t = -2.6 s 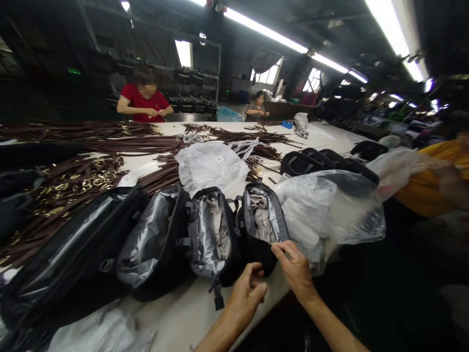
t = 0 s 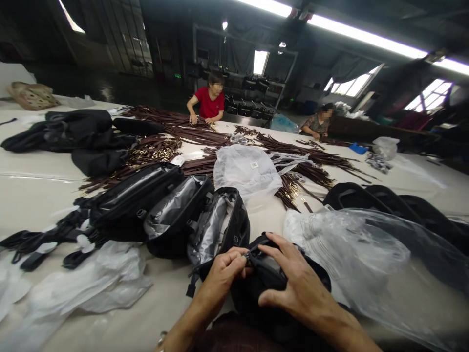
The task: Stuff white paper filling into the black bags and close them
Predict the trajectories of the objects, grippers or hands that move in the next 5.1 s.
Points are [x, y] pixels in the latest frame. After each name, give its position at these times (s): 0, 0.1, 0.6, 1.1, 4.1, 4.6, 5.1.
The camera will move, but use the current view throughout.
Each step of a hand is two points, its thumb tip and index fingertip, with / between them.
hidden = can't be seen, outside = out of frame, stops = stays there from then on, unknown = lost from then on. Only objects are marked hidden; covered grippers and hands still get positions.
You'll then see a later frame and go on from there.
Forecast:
black bag with silver lining: [282, 279] [281, 281] [292, 290] [291, 300] [312, 182] stops
black bag with silver lining: [218, 230] [218, 230] [218, 230] [218, 230] [228, 234] [231, 237] [230, 239]
left hand: [246, 254]/[244, 277] [248, 257]/[245, 280] [260, 280]/[254, 301] [253, 284]/[246, 310] [202, 244]/[190, 239] [197, 257]/[197, 255] [217, 290]/[219, 295]
right hand: [264, 299]/[259, 253] [259, 287]/[261, 265] [271, 281]/[256, 272] [256, 290]/[247, 293] unknown

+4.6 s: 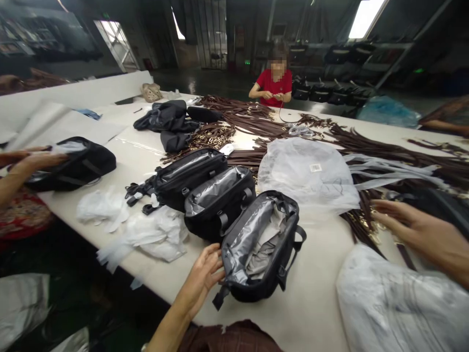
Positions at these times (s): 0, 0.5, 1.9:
black bag with silver lining: [260, 246] [254, 250] [242, 267]
left hand: [217, 252]/[221, 248] [227, 299]/[230, 303] [237, 294]/[230, 305]
right hand: [370, 217]/[371, 210] [232, 312]/[226, 293] [265, 268]/[269, 287]

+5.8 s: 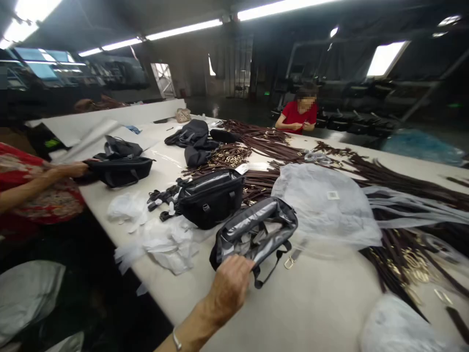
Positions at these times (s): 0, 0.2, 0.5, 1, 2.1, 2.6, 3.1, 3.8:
black bag with silver lining: [255, 238] [261, 264] [243, 319] [276, 313] outside outside outside outside
left hand: [245, 271]/[254, 267] [232, 281]/[246, 284] [234, 238]/[245, 239] [234, 304]/[239, 302] [247, 334]/[239, 330] [266, 338]/outside [299, 342]/outside outside

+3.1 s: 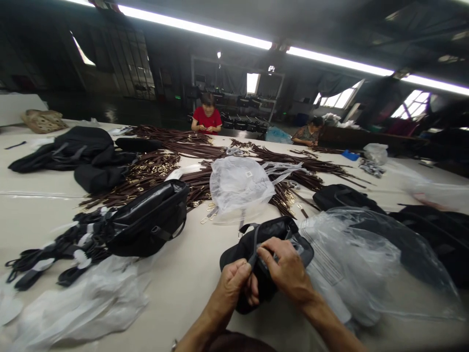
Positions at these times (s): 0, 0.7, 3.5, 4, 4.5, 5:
black bag with silver lining: [265, 259] [273, 259] [261, 194] stops
black bag with silver lining: [147, 219] [147, 219] [221, 246] [218, 254] [218, 255] [217, 241]
left hand: [252, 260]/[253, 284] [265, 249]/[265, 273] [207, 262]/[208, 256] [170, 286]/[179, 274] [186, 266]/[186, 268] [198, 274]/[200, 279]
right hand: [259, 247]/[259, 254] [307, 219]/[306, 225] unknown

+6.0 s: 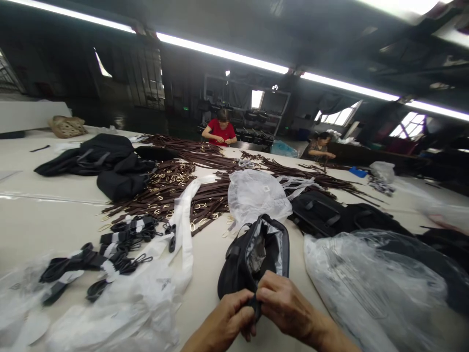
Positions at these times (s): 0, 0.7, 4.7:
left hand: [257, 309]/[259, 318] [269, 248]/[272, 260] [248, 312]/[247, 297]
right hand: [262, 299]/[264, 309] [277, 225]/[276, 227] unknown

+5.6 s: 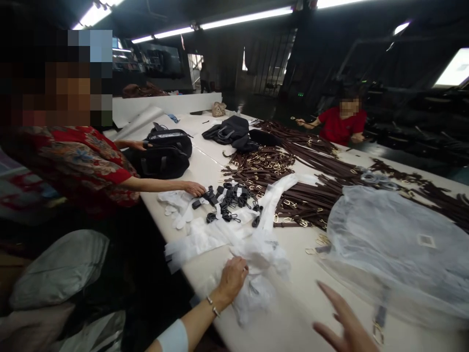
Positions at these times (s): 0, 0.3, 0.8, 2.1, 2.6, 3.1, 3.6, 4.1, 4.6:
thin white wrapping sheet: [253, 284] [232, 294] [243, 291] [271, 243] [272, 238] [266, 246] [269, 245] stops
left hand: [244, 273]/[248, 273] [247, 267]/[252, 271] [240, 272]/[237, 277] [263, 245]/[256, 252] [258, 237]/[263, 245] [264, 250]/[254, 256] [267, 251]/[262, 252] [255, 238]/[251, 245] [263, 248]/[259, 253]
right hand: [309, 313]/[310, 282] [238, 295]/[245, 255] [264, 299]/[268, 312] [288, 253]/[281, 259] [291, 252]/[290, 259] [279, 249]/[277, 269] [272, 250]/[269, 253] [280, 256]/[278, 270] [276, 260]/[276, 274]

